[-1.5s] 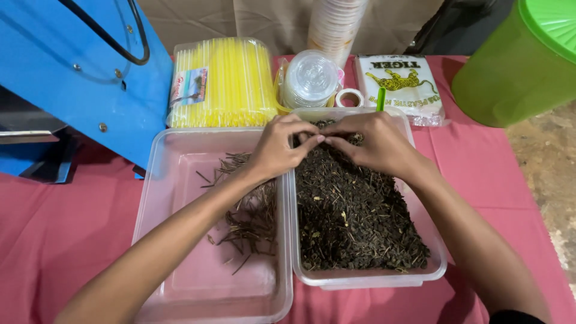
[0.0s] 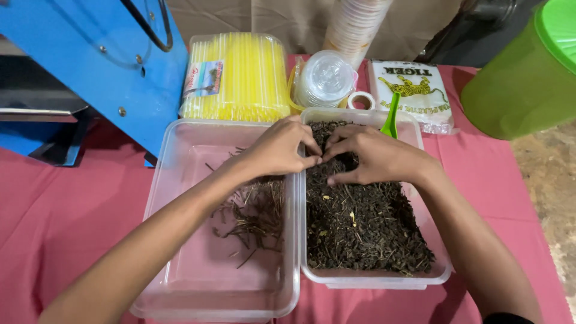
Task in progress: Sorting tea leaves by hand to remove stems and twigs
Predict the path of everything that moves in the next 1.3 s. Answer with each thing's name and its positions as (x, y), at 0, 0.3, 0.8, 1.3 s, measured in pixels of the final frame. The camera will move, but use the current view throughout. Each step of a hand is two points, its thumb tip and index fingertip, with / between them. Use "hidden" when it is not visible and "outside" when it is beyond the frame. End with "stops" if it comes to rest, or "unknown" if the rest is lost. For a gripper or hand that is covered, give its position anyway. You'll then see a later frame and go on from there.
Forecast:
left hand: (318, 160)/(319, 155) (337, 167)/(334, 151) (335, 161)/(345, 153) (332, 155)/(337, 154)
right hand: (329, 185)/(319, 163) (347, 154)/(341, 150) (351, 155)/(347, 146) (345, 152)/(345, 148)

